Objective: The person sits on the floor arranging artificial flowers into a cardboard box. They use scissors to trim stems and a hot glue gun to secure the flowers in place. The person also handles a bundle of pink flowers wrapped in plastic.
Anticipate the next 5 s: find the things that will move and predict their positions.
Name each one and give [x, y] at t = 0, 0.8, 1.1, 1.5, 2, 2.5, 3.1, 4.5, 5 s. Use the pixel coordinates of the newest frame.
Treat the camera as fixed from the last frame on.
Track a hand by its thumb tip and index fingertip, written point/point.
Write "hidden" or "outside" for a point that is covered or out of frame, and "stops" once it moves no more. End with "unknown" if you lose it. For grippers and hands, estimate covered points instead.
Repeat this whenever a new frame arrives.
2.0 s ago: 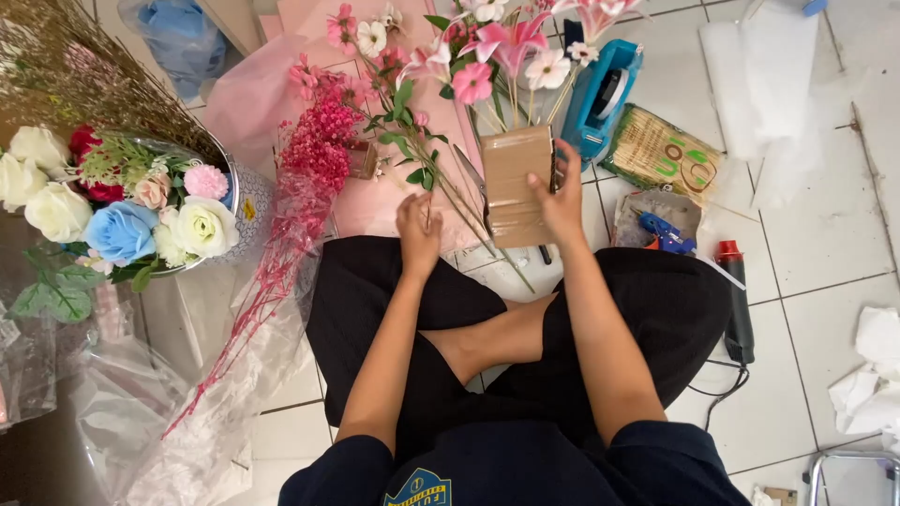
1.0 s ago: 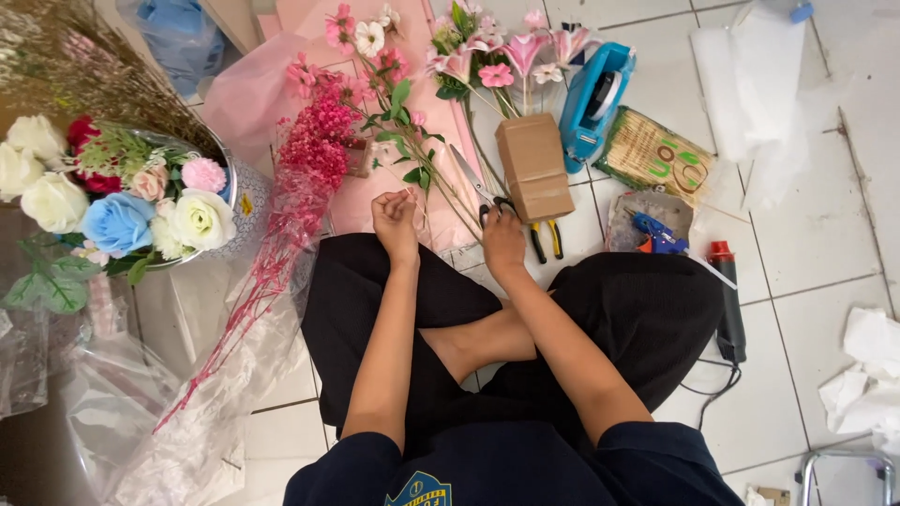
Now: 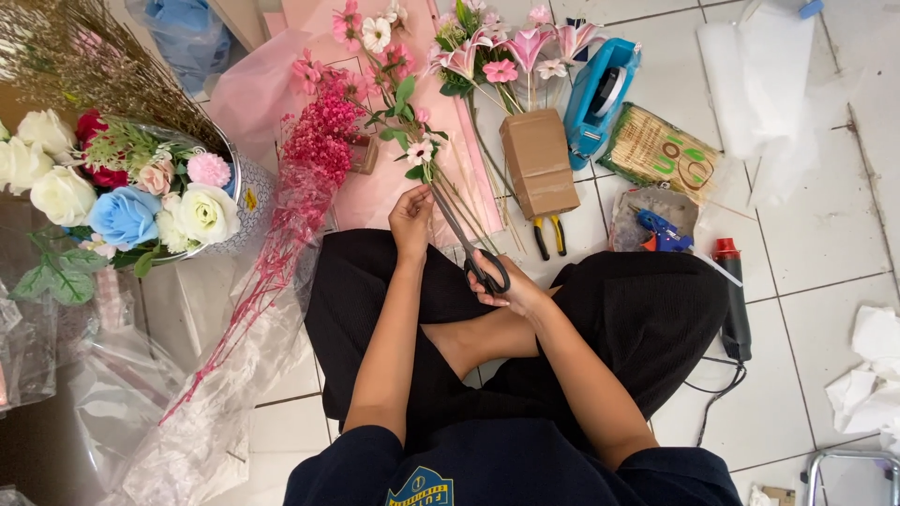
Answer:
black-handled scissors: [467, 245] [470, 245] [470, 244] [471, 243] [472, 241] [485, 231] stops
small pale pink flower: [419, 152] [421, 156] [424, 156] [430, 153] [429, 143] [380, 164] hidden [493, 219] [492, 228]
left hand: [432, 196]/[426, 184] [433, 197]/[426, 185] [433, 197]/[427, 186] [434, 196]/[428, 185] [433, 196]/[427, 185] [409, 201]/[396, 191] [466, 173]/[462, 163] [481, 227]/[485, 217] [493, 226]/[493, 222]
right hand: [471, 248]/[471, 282] [472, 246]/[471, 281] [473, 244]/[471, 279] [472, 245]/[472, 279] [475, 243]/[476, 276] [481, 253]/[486, 263] [492, 257]/[492, 247] [503, 219]/[505, 202] [516, 221]/[520, 195]

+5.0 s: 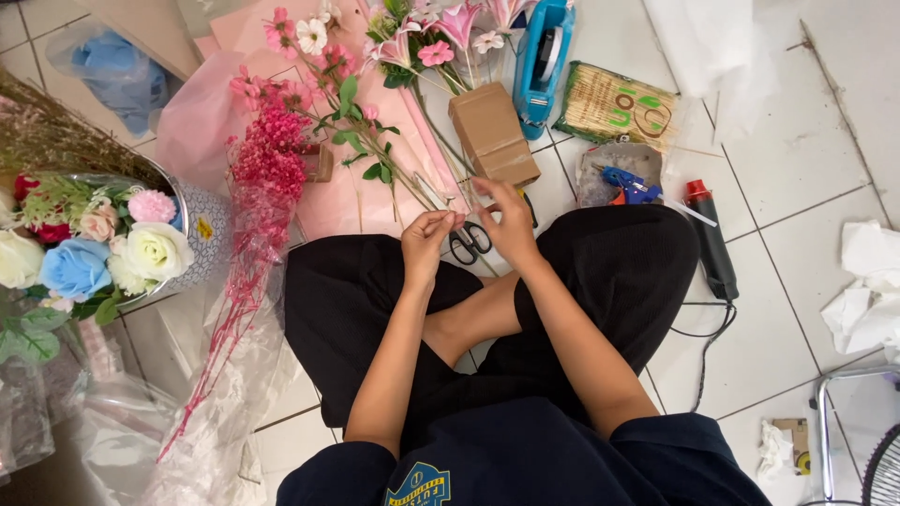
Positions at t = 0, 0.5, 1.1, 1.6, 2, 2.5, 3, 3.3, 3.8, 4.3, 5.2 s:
black heat gun with red nozzle: [712, 242] [712, 242] [712, 242] [712, 242] [723, 230] [790, 226] [538, 208] [525, 204] stops
small pale pink flower: [454, 216] [451, 205] [454, 207] [575, 169] [588, 163] [504, 170] [432, 200] stops
left hand: [454, 214]/[454, 210] [450, 215]/[450, 212] [453, 220]/[455, 221] [567, 196]/[568, 189] [576, 186]/[578, 180] [498, 197]/[499, 195] [438, 221]/[439, 217] [441, 220]/[440, 218] stops
right hand: [475, 205]/[474, 178] [468, 212]/[468, 188] [512, 193]/[508, 181] [709, 252]/[689, 263] [749, 263]/[714, 276] [825, 272]/[835, 265] [581, 214]/[602, 206] [570, 207]/[586, 198] [562, 203]/[578, 198] [563, 201]/[578, 199] [564, 206]/[599, 193]

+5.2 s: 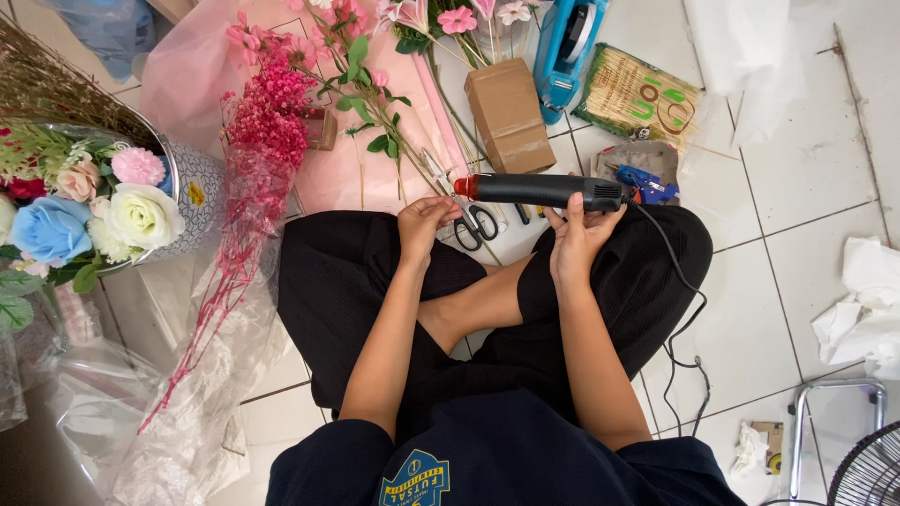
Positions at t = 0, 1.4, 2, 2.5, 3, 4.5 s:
black heat gun with red nozzle: [541, 190] [541, 191] [541, 191] [541, 192] [585, 174] [736, 278]
small pale pink flower: [444, 176] [445, 176] [448, 177] [449, 178] [447, 180] [428, 167]
right hand: [579, 195]/[617, 185] [577, 193]/[616, 184] [578, 196]/[621, 184] [577, 197]/[618, 184] [638, 186]/[644, 183] [771, 258]/[786, 253]

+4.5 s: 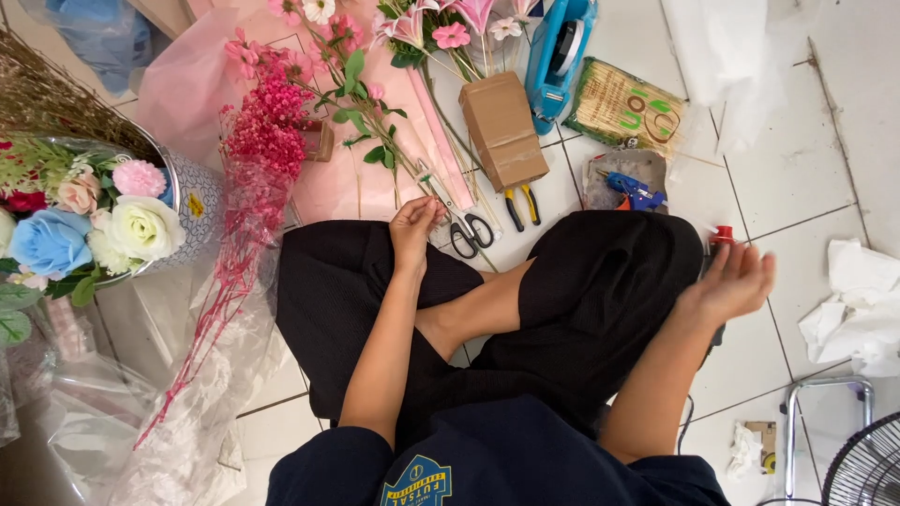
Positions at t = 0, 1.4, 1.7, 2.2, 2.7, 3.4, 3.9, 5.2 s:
small pale pink flower: [423, 177] [421, 179] [418, 175] [407, 177] [438, 190] [444, 196] [441, 197] [417, 181]
right hand: [757, 261]/[771, 257] [487, 214]/[492, 216] [491, 240]/[487, 232] [485, 236]/[481, 230] [458, 186]/[451, 183] [442, 198]/[441, 183] [441, 204]/[438, 189] [460, 212]/[460, 207]

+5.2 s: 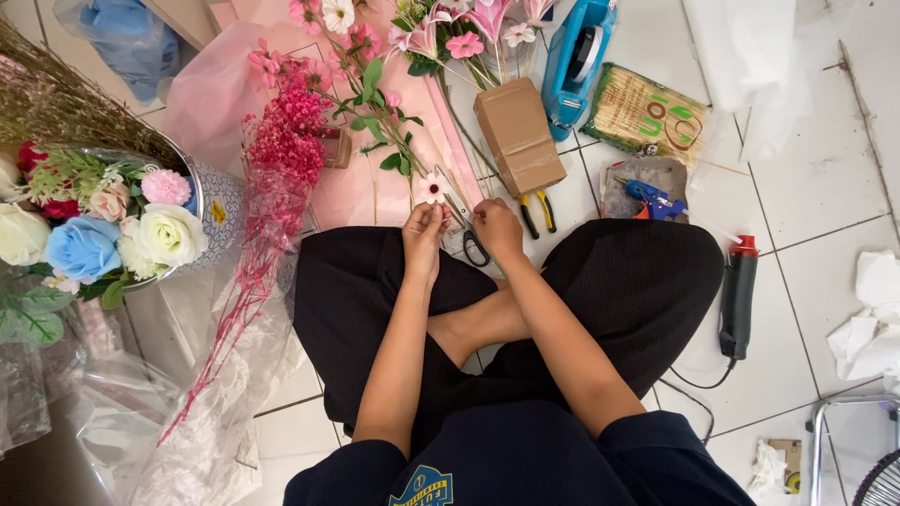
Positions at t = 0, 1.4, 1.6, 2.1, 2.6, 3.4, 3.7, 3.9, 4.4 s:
brown cardboard box with pink flowers: [519, 136] [519, 136] [519, 136] [504, 133] [453, 143] stops
small pale pink flower: [433, 188] [411, 173] [390, 176] [387, 181] [388, 182] [413, 174] [411, 170] [413, 171] [420, 170]
thin wooden skewer: hidden [455, 259] [451, 250] [452, 240] [448, 227] [462, 227] [446, 215] [441, 214] [449, 229]
left hand: [439, 205]/[441, 203] [419, 201]/[424, 198] [406, 199]/[408, 195] [407, 202]/[411, 197] [409, 201]/[413, 199] [423, 194]/[425, 193] [423, 193]/[426, 191] [425, 195]/[427, 192] [430, 197]/[433, 197]
right hand: [476, 218]/[476, 213] [454, 245]/[451, 244] [525, 209]/[528, 199] [505, 178]/[548, 169] [512, 183]/[507, 176] [511, 139]/[510, 136] [449, 219]/[446, 210] [443, 215]/[437, 206] [441, 215]/[438, 206]

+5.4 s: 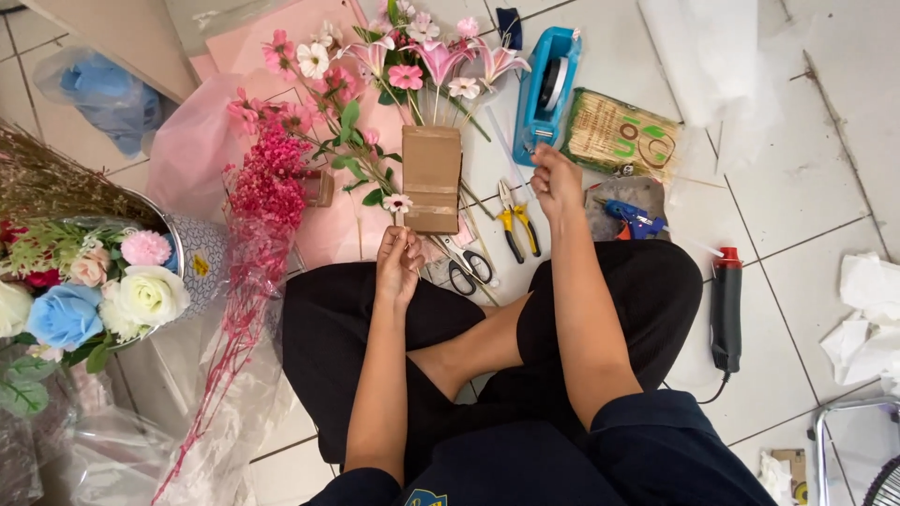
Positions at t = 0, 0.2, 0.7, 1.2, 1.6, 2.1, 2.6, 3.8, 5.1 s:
small pale pink flower: [398, 204] [408, 207] [425, 212] [425, 211] [435, 209] [438, 211] [439, 227] [435, 217] [434, 210]
thin wooden skewer: [406, 256] [413, 256] [419, 256] [463, 266] [469, 272] [469, 274] [469, 274] [469, 278] [454, 262]
left hand: [405, 231]/[405, 233] [411, 233]/[412, 235] [421, 240]/[424, 239] [422, 234]/[422, 232] [429, 239]/[428, 237] [431, 240]/[432, 239] stops
right hand: [537, 154]/[538, 145] [544, 146]/[545, 146] [536, 144]/[544, 145] [439, 249]/[436, 239] [436, 241]/[432, 236] [438, 238]/[437, 232] [432, 244]/[439, 245] [432, 241]/[432, 235] [435, 230]/[431, 225]

